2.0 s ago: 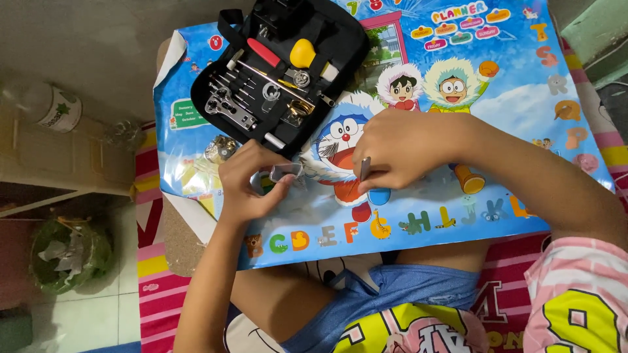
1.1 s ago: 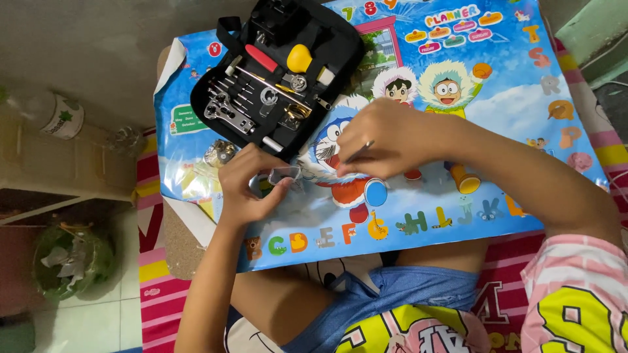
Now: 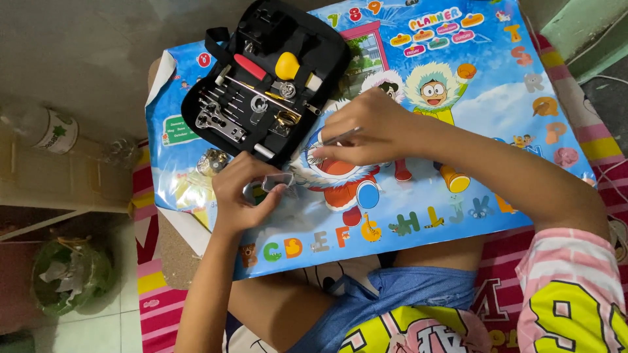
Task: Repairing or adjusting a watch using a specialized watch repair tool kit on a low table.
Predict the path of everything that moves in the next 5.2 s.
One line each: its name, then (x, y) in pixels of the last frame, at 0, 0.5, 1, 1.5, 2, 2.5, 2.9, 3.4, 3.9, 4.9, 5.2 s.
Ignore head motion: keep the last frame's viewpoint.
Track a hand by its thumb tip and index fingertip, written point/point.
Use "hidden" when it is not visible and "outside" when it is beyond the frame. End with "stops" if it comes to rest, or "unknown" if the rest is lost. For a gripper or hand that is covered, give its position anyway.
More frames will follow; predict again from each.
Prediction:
metal tweezers: (337, 139) (336, 142) (337, 136) (341, 139) (329, 159) (344, 140) (334, 133) (329, 136) (327, 131) (327, 127) (329, 125)
right hand: (313, 149)/(339, 148) (322, 150)/(340, 151) (321, 143)/(341, 153) (315, 153)/(316, 169) (307, 167)/(307, 175) (315, 151)/(351, 156) (323, 136)/(366, 142) (320, 142)/(360, 148) (317, 137)/(356, 148) (323, 136)/(355, 155) (325, 133)/(352, 152)

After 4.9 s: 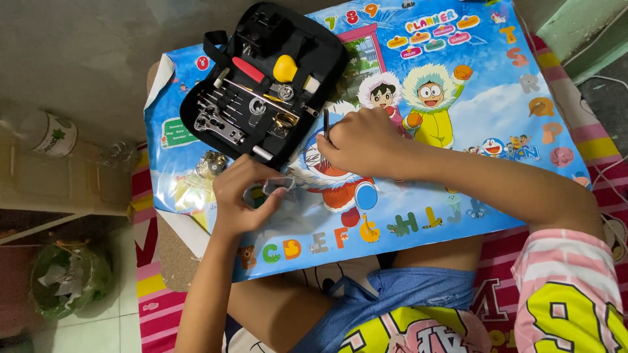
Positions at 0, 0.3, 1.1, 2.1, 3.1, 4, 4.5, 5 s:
metal tweezers: (326, 129) (328, 127) (336, 106) (336, 161) (319, 184) (348, 149) (340, 166) (335, 150)
left hand: (287, 188)/(287, 180) (287, 189)/(287, 181) (289, 188)/(288, 180) (290, 189)/(289, 182) (274, 182)/(274, 174) (288, 188)/(286, 180) stops
right hand: (322, 138)/(355, 157) (324, 135)/(352, 154) (319, 118)/(341, 152) (305, 161)/(344, 181) (307, 186)/(332, 188) (321, 148)/(345, 176) (310, 169)/(352, 179) (323, 154)/(357, 155)

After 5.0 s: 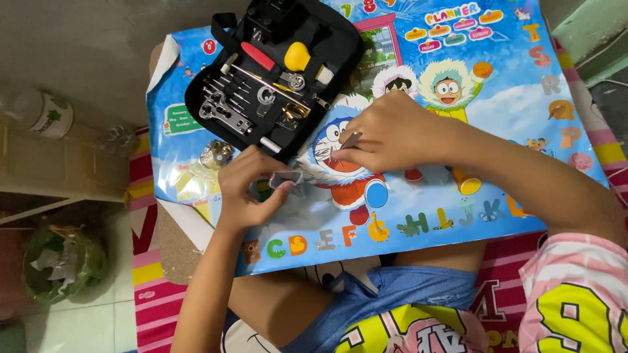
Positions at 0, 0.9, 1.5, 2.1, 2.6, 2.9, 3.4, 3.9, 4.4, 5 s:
metal tweezers: (347, 144) (343, 144) (361, 138) (370, 163) (368, 171) (367, 173) (352, 175) (344, 173) (365, 125) (364, 107)
right hand: (335, 149)/(369, 151) (336, 151)/(376, 156) (335, 133)/(378, 154) (333, 160)/(374, 182) (336, 167)/(369, 189) (331, 168)/(371, 193) (323, 171)/(358, 193) (317, 173)/(357, 189) (338, 128)/(374, 143) (339, 111)/(355, 138)

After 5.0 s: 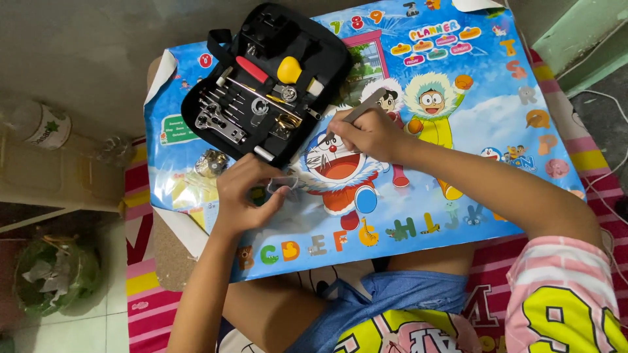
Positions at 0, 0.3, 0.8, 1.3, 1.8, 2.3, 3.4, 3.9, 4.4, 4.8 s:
metal tweezers: (353, 116) (355, 115) (360, 111) (363, 95) (356, 104) (364, 97) (358, 113) (346, 129) (337, 139) (332, 138)
right hand: (330, 120)/(346, 146) (333, 119)/(346, 146) (338, 123)/(355, 149) (344, 103)/(346, 131) (338, 117)/(339, 143) (344, 108)/(338, 130) (336, 128)/(349, 132) (329, 135)/(362, 147) (323, 143)/(356, 155) (319, 142)/(351, 155)

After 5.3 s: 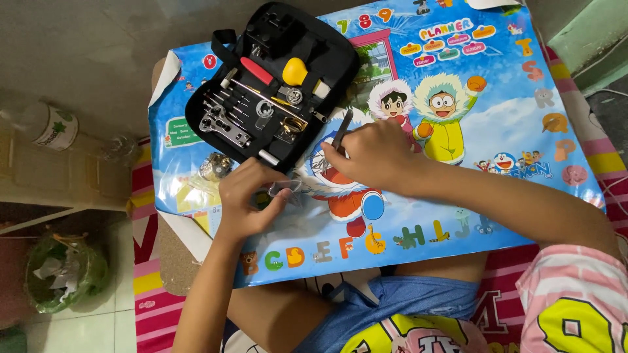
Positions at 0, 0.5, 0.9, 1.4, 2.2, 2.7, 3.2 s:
metal tweezers: (339, 134) (316, 146) (312, 142) (309, 139) (333, 114) (331, 135) (325, 146)
small clear plastic bag: (285, 187) (284, 186) (285, 187) (283, 185) (283, 185) (290, 191) (294, 196)
right hand: (327, 147)/(357, 160) (314, 152)/(338, 158) (314, 150)/(336, 157) (313, 147)/(335, 158) (327, 126)/(349, 147) (315, 139)/(351, 170) (307, 161)/(326, 189)

